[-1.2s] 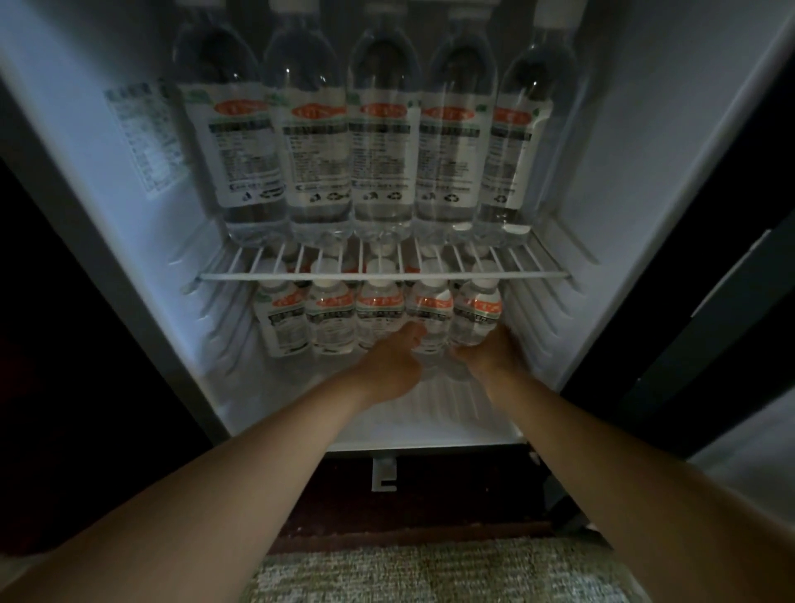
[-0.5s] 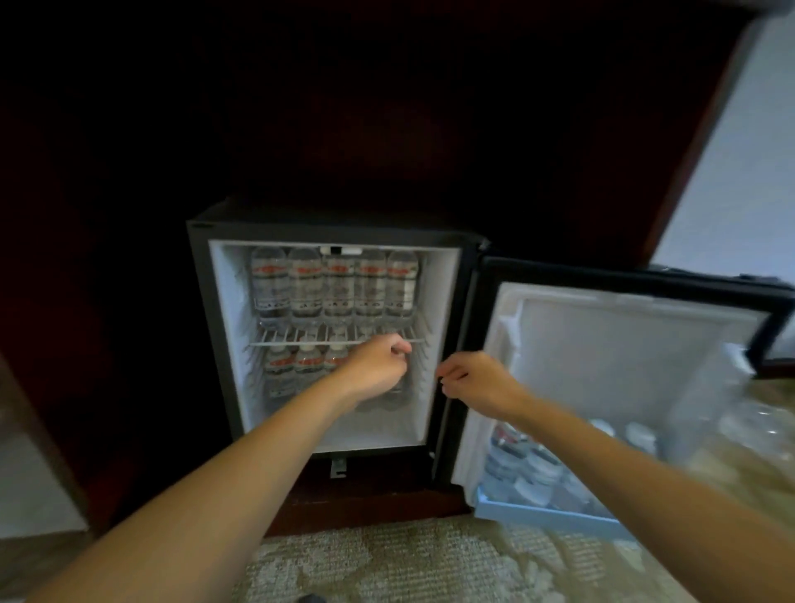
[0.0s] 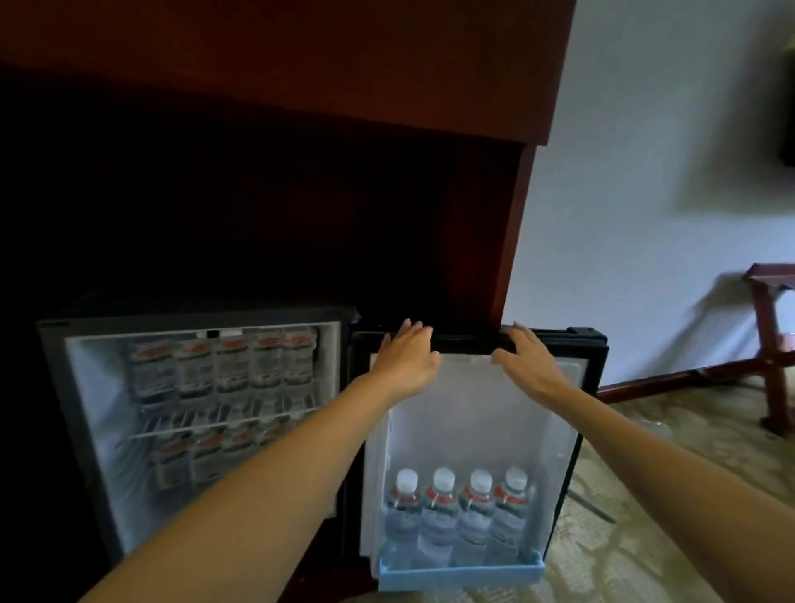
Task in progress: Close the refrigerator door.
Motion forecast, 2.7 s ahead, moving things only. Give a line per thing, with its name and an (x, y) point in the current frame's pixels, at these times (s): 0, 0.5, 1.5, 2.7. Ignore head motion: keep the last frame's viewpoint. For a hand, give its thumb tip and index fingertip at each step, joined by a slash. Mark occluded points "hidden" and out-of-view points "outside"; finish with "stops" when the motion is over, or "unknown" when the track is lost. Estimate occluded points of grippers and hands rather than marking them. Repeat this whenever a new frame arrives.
black mini fridge door: (472, 454) (468, 464) outside (234, 451)
left hand: (433, 345)/(426, 318) (453, 343)/(448, 331) (247, 476)/(282, 500) (85, 386)/(93, 324)
right hand: (491, 351)/(501, 323) (511, 344)/(523, 344) (367, 516)/(311, 496) (151, 374)/(123, 326)

